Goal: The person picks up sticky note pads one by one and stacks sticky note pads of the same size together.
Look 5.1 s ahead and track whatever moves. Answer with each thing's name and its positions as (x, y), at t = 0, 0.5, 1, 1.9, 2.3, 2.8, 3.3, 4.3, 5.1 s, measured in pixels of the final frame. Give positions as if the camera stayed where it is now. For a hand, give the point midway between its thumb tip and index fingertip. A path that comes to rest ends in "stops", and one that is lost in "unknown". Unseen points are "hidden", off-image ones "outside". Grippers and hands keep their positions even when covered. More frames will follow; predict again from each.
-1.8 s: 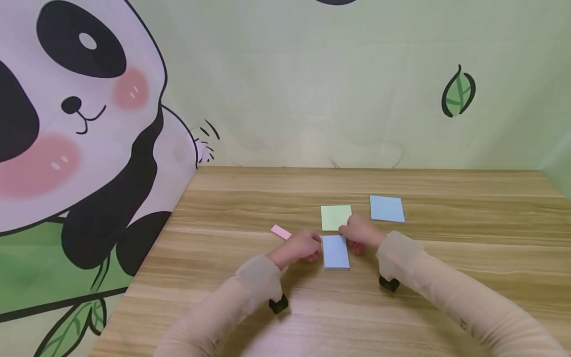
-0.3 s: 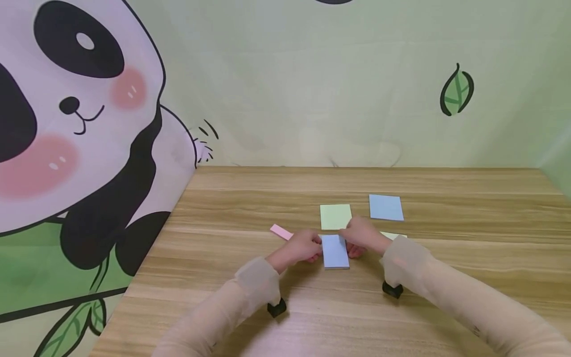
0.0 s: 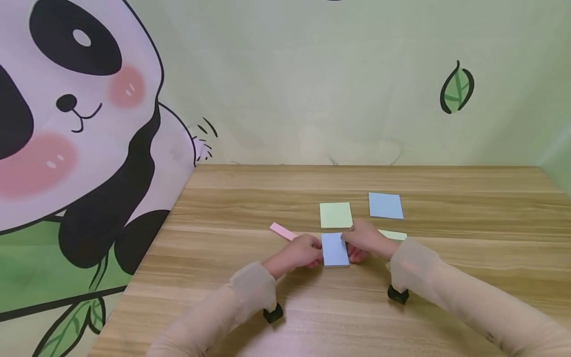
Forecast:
blue rectangular sticky note pad: (335, 250) (334, 251) (334, 257) (334, 273) (335, 277) stops
left hand: (317, 248) (317, 250) (317, 258) (316, 273) (316, 277) (313, 241) (316, 222) stops
right hand: (337, 239) (336, 240) (335, 245) (336, 259) (337, 264) (341, 242) (341, 221) (337, 204) (339, 206)

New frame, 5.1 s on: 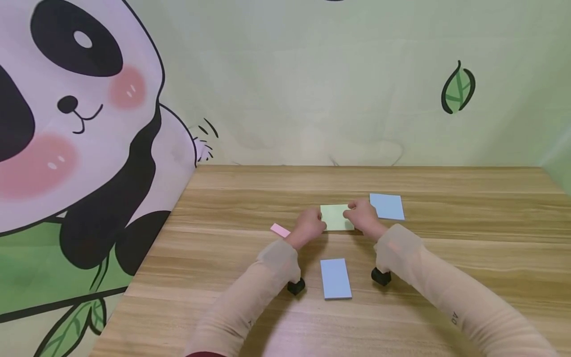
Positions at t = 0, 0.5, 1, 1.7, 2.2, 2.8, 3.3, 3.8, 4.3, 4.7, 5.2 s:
green square sticky note pad: (337, 217) (336, 222) (336, 224) (336, 224) (336, 226) (334, 232) (334, 235) stops
left hand: (314, 220) (312, 224) (311, 224) (310, 224) (309, 226) (310, 232) (309, 234) (309, 237) (311, 225) (324, 221) (335, 220)
right hand: (339, 206) (339, 211) (343, 216) (345, 218) (345, 219) (343, 224) (342, 227) (343, 229) (348, 220) (358, 214) (365, 204)

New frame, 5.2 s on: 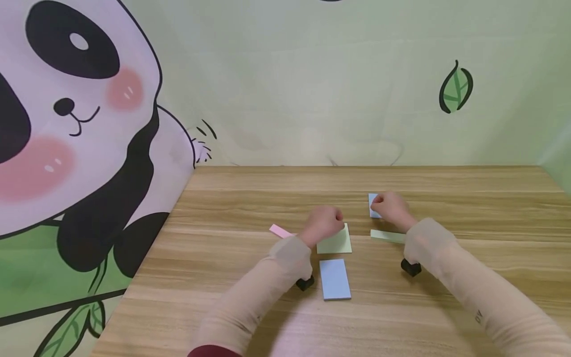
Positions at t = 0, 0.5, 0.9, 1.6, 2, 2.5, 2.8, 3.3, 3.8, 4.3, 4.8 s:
left hand: (334, 220) (340, 218) (342, 219) (346, 218) (353, 222) (356, 223) (355, 224) (353, 221) (359, 222) (362, 224) (356, 220)
right hand: (364, 204) (364, 195) (365, 197) (371, 191) (371, 193) (373, 197) (374, 199) (377, 199) (379, 202) (381, 204) (384, 205)

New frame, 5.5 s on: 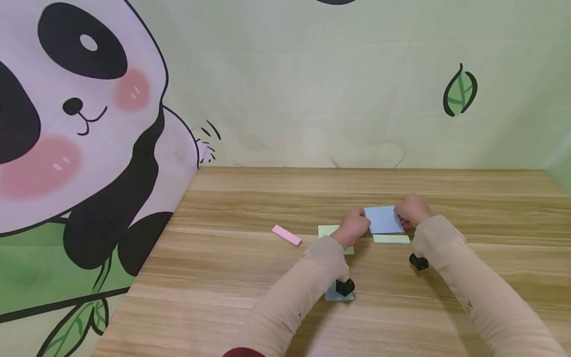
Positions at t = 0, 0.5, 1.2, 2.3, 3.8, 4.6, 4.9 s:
left hand: (355, 220) (354, 223) (356, 224) (344, 206) (311, 224) stops
right hand: (388, 211) (387, 213) (385, 212) (373, 204) (363, 209) stops

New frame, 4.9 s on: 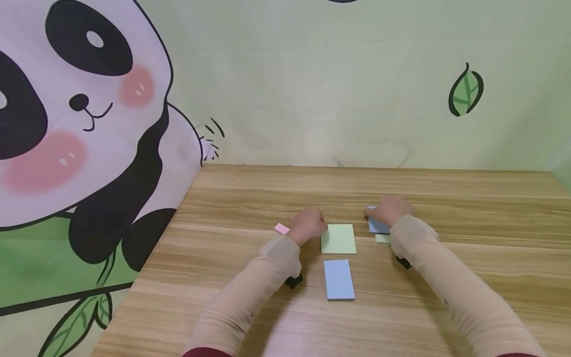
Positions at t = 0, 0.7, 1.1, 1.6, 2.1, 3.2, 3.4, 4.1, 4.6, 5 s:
blue square sticky note pad: (385, 220) (387, 218) (382, 215) (368, 219) (359, 225) (350, 235) (348, 236) (342, 237) stops
right hand: (365, 209) (367, 208) (363, 204) (350, 208) (340, 214) (331, 224) (329, 225) (326, 226) (326, 223) (336, 219)

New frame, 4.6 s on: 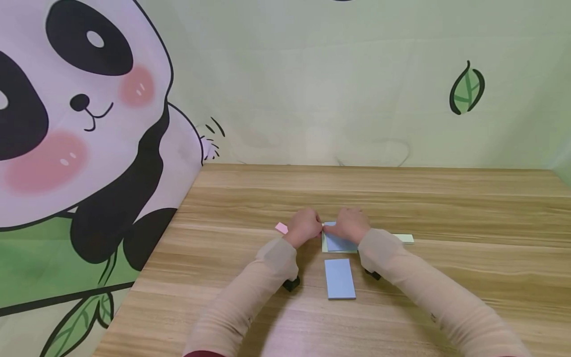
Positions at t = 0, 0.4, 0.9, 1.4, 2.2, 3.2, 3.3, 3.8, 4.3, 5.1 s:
left hand: (314, 225) (313, 226) (312, 228) (312, 228) (312, 225) (312, 229) (312, 230) (313, 232) (312, 236) (313, 241)
right hand: (327, 222) (337, 218) (348, 219) (348, 222) (347, 220) (348, 228) (348, 228) (348, 230) (347, 234) (347, 238)

